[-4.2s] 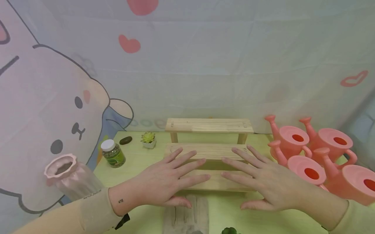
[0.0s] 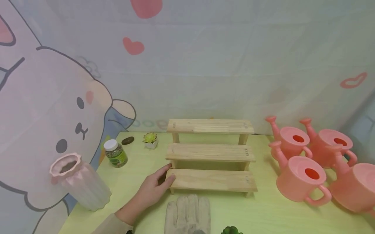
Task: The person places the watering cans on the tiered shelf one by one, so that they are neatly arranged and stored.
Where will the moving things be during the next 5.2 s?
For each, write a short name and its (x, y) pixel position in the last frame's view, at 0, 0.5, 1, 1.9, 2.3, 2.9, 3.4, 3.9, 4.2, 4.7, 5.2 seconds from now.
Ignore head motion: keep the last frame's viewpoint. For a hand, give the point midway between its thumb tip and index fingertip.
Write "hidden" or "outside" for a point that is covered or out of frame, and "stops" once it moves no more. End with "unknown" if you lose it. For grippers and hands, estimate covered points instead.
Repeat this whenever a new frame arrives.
pink watering can: hidden hidden hidden (206, 107) (190, 110) (185, 111) stops

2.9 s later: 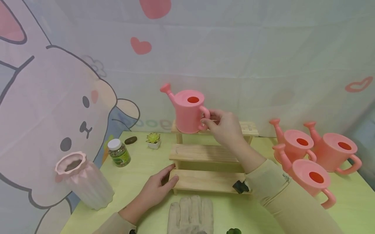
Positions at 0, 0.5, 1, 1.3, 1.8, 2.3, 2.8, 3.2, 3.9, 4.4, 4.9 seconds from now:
pink watering can: (307, 178) (307, 178) (307, 178) (307, 178) (307, 178) (307, 178) (307, 178) (307, 178) (306, 185) (311, 173) (306, 144)
right hand: (200, 116) (199, 118) (209, 121) (223, 127) (258, 143) (304, 161) (323, 176) (316, 183) (313, 192) (315, 183) (312, 157)

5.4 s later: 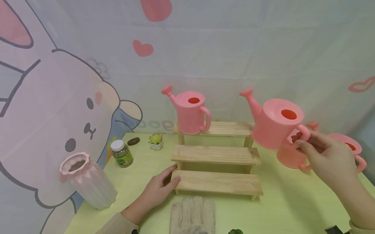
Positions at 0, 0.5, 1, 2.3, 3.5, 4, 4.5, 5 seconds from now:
pink watering can: (277, 124) (257, 115) (248, 112) stops
pink watering can: (346, 146) (346, 146) (346, 146) (346, 146) (346, 146) (346, 146) (346, 146) (339, 155)
right hand: (289, 136) (269, 124) (260, 119) (257, 119) (346, 141) (356, 154) (350, 158) (342, 162)

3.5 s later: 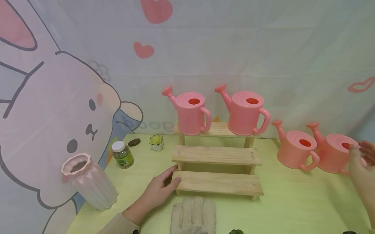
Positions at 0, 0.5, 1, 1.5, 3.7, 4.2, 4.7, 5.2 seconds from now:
pink watering can: (336, 153) (336, 153) (336, 153) (337, 154) (305, 117) (234, 130) (189, 146) (187, 144)
right hand: (345, 141) (355, 154) (349, 158) (341, 162) (308, 141) (251, 143) (209, 151) (203, 148)

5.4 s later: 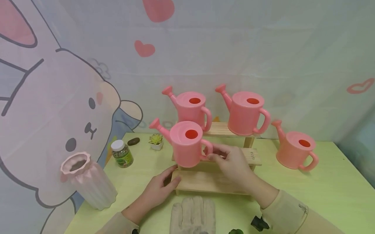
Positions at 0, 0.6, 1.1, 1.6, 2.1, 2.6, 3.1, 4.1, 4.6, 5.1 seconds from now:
pink watering can: (295, 150) (295, 150) (295, 150) (295, 150) (295, 150) (295, 150) (295, 150) (298, 152) (307, 136) (330, 120)
right hand: (203, 149) (202, 151) (203, 151) (225, 144) (284, 138) (305, 146) (306, 153) (302, 159) (308, 149) (323, 143)

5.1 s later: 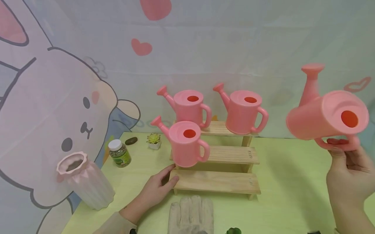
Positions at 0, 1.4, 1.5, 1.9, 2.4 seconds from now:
pink watering can: (326, 116) (248, 145) (248, 145) (245, 147) (245, 148)
right hand: (320, 142) (259, 158) (258, 159) stops

